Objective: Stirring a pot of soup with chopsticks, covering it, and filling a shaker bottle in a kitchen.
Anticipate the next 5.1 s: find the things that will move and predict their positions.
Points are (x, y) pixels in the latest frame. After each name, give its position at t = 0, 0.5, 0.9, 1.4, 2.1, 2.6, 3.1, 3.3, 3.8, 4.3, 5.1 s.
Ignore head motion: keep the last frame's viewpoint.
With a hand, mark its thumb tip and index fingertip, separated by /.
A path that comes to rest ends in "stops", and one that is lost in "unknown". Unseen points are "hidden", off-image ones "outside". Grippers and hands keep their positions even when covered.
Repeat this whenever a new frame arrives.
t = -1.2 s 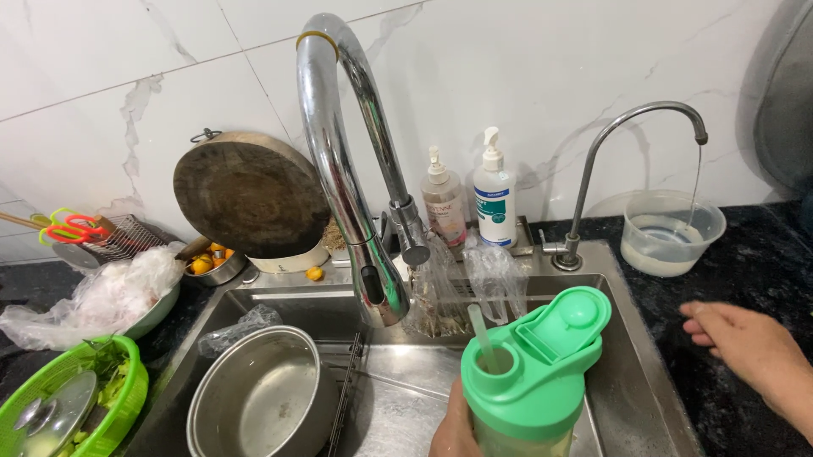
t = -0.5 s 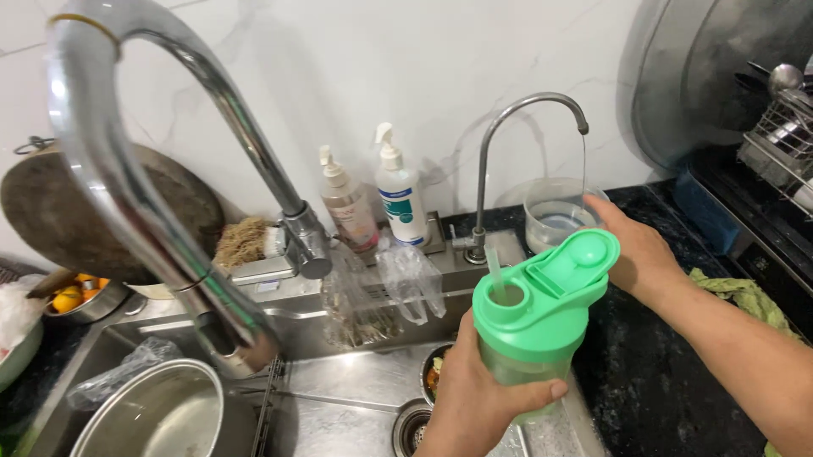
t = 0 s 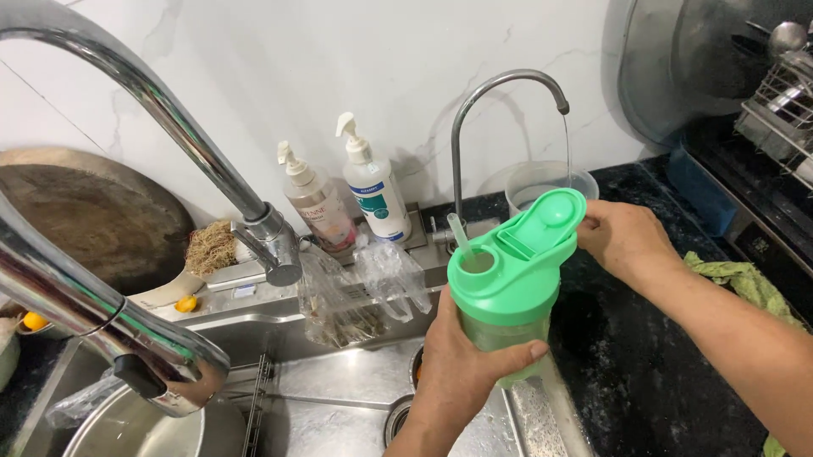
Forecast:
green shaker bottle with flip lid and straw: (508, 292) (500, 292) (496, 289) (474, 269) (482, 276) (480, 282) (472, 282) (473, 283) (455, 263) (455, 213) (439, 222)
left hand: (544, 351)/(487, 277) (535, 353)/(481, 281) (531, 349)/(476, 275) (518, 324)/(453, 263) (524, 333)/(463, 272) (521, 340)/(461, 275) (513, 340)/(453, 277) (514, 340)/(453, 275) (499, 321)/(436, 259) (498, 274)/(434, 209) (476, 280)/(420, 217)
right hand: (577, 234)/(592, 244) (596, 218)/(592, 216) (600, 215)/(598, 215) (601, 218)/(597, 217) (598, 216)/(594, 216) (598, 215)/(595, 214) (599, 215)/(597, 216) (601, 216)/(597, 217) (573, 212)/(567, 205) (502, 243)/(495, 237) (506, 257)/(503, 255)

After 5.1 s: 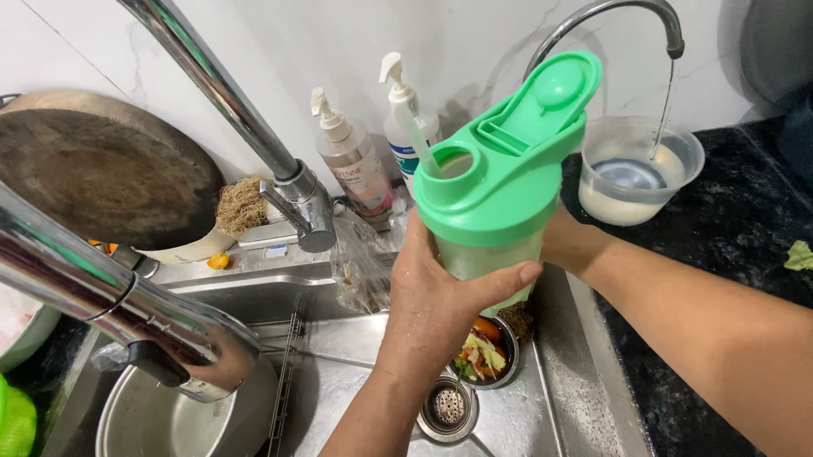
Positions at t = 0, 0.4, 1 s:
green shaker bottle with flip lid and straw: (492, 203) (454, 209) (440, 226)
left hand: (534, 276)/(468, 195) (501, 279)/(436, 200) (486, 300)/(418, 223)
right hand: (546, 240)/(543, 237) (539, 253)/(538, 251) (502, 249)/(503, 248)

